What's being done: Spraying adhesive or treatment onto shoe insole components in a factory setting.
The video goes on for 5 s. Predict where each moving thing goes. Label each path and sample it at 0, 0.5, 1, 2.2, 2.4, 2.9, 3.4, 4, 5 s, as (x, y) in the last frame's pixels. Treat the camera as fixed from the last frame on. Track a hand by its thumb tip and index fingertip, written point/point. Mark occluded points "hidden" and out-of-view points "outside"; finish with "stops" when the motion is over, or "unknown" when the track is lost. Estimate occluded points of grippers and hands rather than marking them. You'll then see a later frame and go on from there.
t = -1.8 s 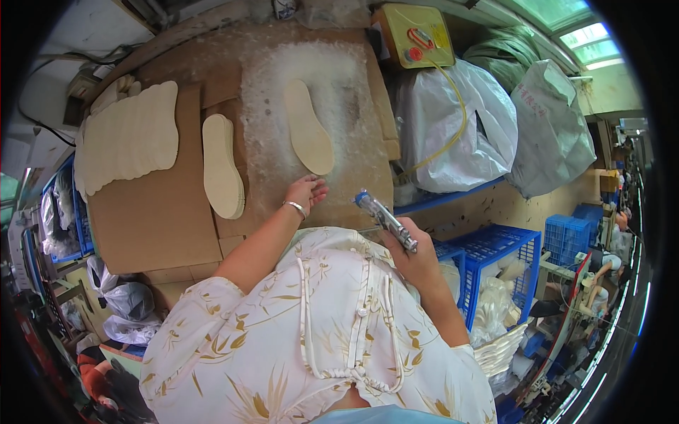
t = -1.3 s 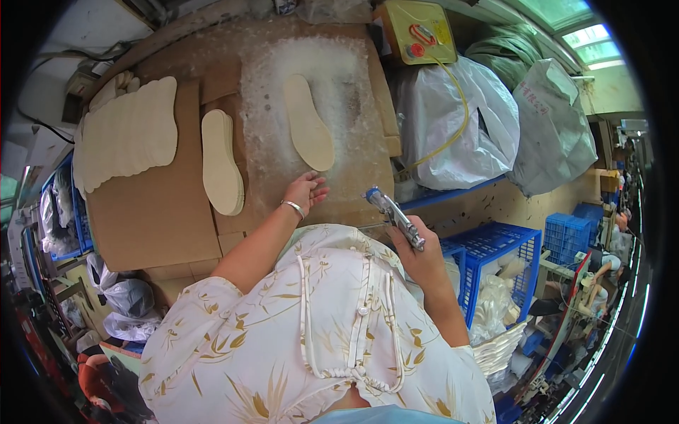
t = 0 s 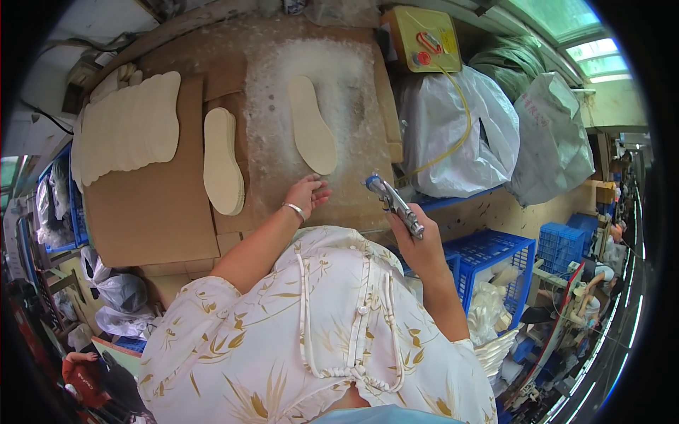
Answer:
metal spray gun with blue nozzle: (395, 204) (395, 198) (386, 196) (373, 192) (377, 194) (401, 197) (396, 171) (396, 147) (398, 152)
cream shoe insole: (312, 125) (312, 125) (249, 93) (172, 112) stops
cream shoe insole: (222, 161) (222, 161) (222, 161) (226, 161) (225, 160) (312, 109) stops
left hand: (318, 184)/(318, 176) (317, 169)/(317, 168) (231, 142)/(232, 137) (226, 182)/(210, 176) (218, 181)/(208, 174) (295, 122)/(292, 117) (316, 149)/(315, 152) stops
right hand: (391, 219)/(398, 214) (393, 217)/(394, 202) (385, 211)/(385, 206) (373, 207)/(374, 204) (377, 209)/(377, 203) (398, 210)/(398, 205) (394, 187)/(395, 181) (392, 158)/(396, 162) (391, 168)/(395, 167)

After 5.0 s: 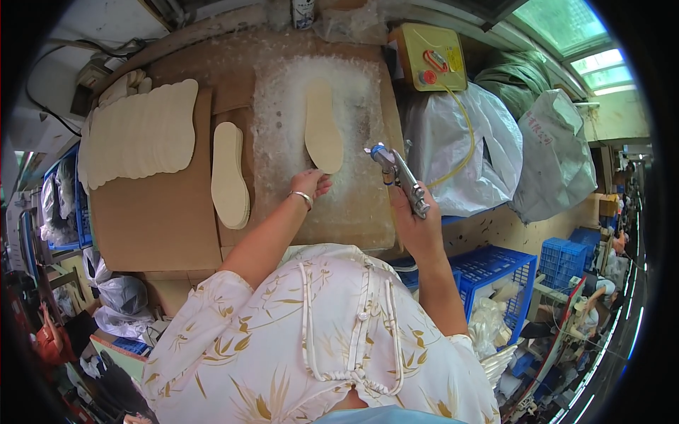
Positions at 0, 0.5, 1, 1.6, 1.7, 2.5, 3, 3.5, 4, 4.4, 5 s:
metal spray gun with blue nozzle: (400, 177) (401, 176) (403, 189) (408, 188) (399, 199) (393, 204) (402, 208) (390, 222) (397, 221) (400, 221) (387, 231)
left hand: (321, 171)/(323, 172) (322, 171)/(324, 173) (322, 171)/(323, 173) (322, 173)/(324, 174) (322, 173)/(323, 174) (320, 173)/(322, 173) (321, 174)/(322, 173) (318, 180)/(321, 173) (318, 183)/(322, 173) stops
right hand: (393, 193)/(397, 191) (394, 190)/(399, 190) (398, 203)/(402, 200) (402, 203)/(406, 203) (396, 213)/(400, 211) (390, 220)/(396, 215) (395, 224)/(402, 220) (390, 237)/(396, 231) (392, 236)/(397, 232) (394, 237)/(400, 232) (386, 244)/(391, 241)

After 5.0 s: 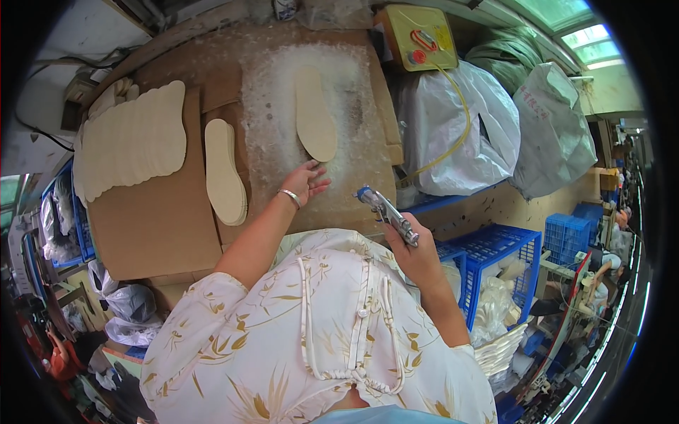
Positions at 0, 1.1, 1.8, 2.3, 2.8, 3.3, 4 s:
metal spray gun with blue nozzle: (387, 214) (399, 197) (410, 173) (383, 176) (382, 180) (387, 180) (397, 185)
cream shoe insole: (314, 114) (314, 114) (316, 115) (271, 118) (185, 119) stops
left hand: (315, 174)/(316, 162) (316, 162)/(317, 161) (306, 137)/(309, 134) (245, 144)/(248, 138) (174, 153)/(174, 150) (173, 172)/(173, 170) (235, 175)/(201, 174)
right hand: (387, 228)/(392, 224) (396, 212)/(401, 209) (410, 187)/(405, 191) (384, 190)/(383, 187) (384, 192)/(383, 190) (387, 193)/(388, 192) (396, 198)/(395, 194)

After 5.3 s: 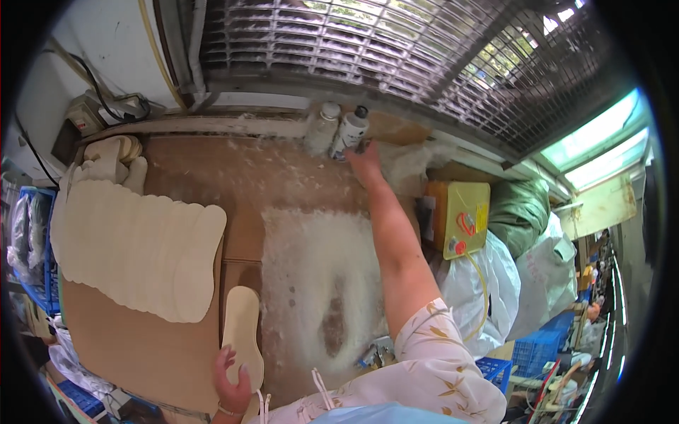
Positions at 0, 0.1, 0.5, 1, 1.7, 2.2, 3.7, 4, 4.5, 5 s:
white-labelled plastic bottle with black cap: (350, 134) (349, 134) (393, 154) (411, 365) (397, 329) (412, 326) (349, 146) stops
left hand: (245, 370)/(229, 350) (235, 372)/(220, 354) (231, 372)/(215, 355) (279, 400)/(266, 386) (285, 409)/(273, 398) (280, 391)/(271, 376) (312, 335)/(309, 306) (330, 310)/(323, 282) (362, 312)/(368, 286) (310, 278)/(301, 253)
right hand: (343, 153)/(367, 138) (336, 144)/(358, 129) (385, 169)/(402, 141) (420, 329)/(414, 319) (411, 297)/(402, 288) (420, 308)/(418, 304) (395, 258)/(399, 240) (435, 372)/(437, 365) (400, 399)/(401, 392) (398, 402)/(397, 396)

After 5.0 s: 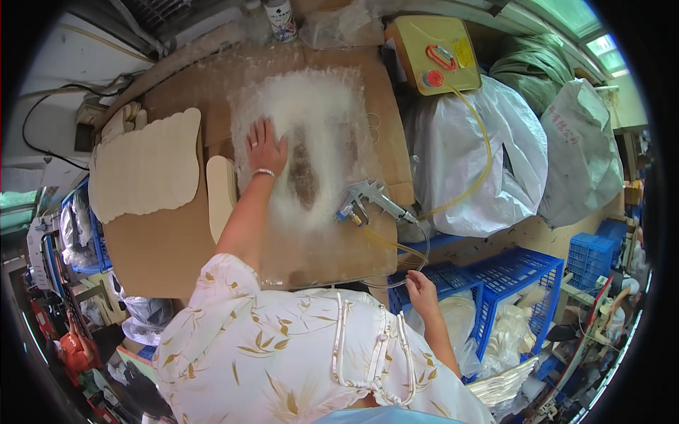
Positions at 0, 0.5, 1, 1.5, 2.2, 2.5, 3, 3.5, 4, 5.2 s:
metal spray gun with blue nozzle: (371, 197) (371, 197) (371, 197) (371, 197) (369, 207) (427, 230) (461, 226) (448, 247) (440, 239) (403, 250)
cream shoe insole: (221, 197) (221, 197) (221, 197) (221, 197) (221, 197) (221, 197) (221, 197) (221, 197) (221, 197) (238, 197)
left hand: (284, 140)/(268, 119) (301, 139)/(292, 116) (313, 193)/(303, 167) (334, 174)/(335, 149) (325, 185)/(320, 152) (294, 178)/(301, 181) (291, 176)/(293, 182) (303, 202)/(308, 202) (269, 207)/(265, 206) (226, 219)/(221, 215)
right hand: (409, 281)/(409, 273) (399, 239)/(402, 225) (399, 265)/(402, 254) (396, 233)/(405, 214) (390, 221)/(397, 210) (422, 265)/(417, 254) (454, 256)/(454, 243) (450, 267)/(446, 259) (440, 260)/(436, 244) (402, 267)/(396, 260)

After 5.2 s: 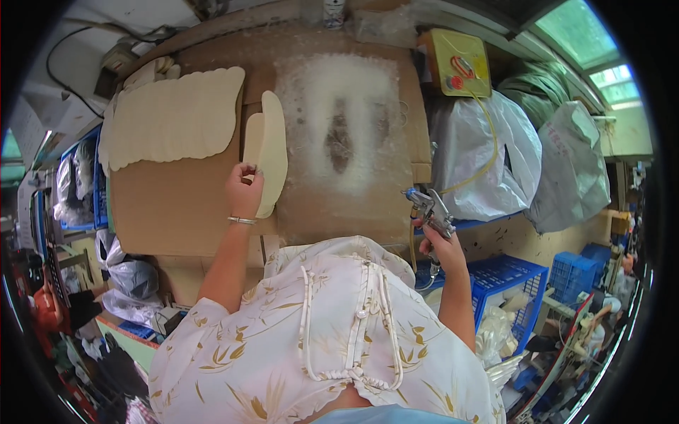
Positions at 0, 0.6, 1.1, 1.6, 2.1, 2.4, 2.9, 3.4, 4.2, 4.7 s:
metal spray gun with blue nozzle: (430, 210) (453, 216) (403, 175) (397, 184) (409, 194) (407, 199) (414, 202) (409, 200) (388, 159) (378, 184)
cream shoe insole: (273, 154) (339, 137) stops
left hand: (259, 171)/(254, 167) (325, 158)/(320, 159) (339, 184)/(342, 187) stops
right hand: (426, 228)/(420, 223) (444, 230)/(438, 224) (395, 189)/(400, 186) (391, 199)/(397, 197) (401, 209)/(405, 205) (399, 214)/(403, 208) (404, 217)/(408, 215) (403, 215)/(406, 214) (381, 168)/(387, 174) (375, 193)/(380, 196)

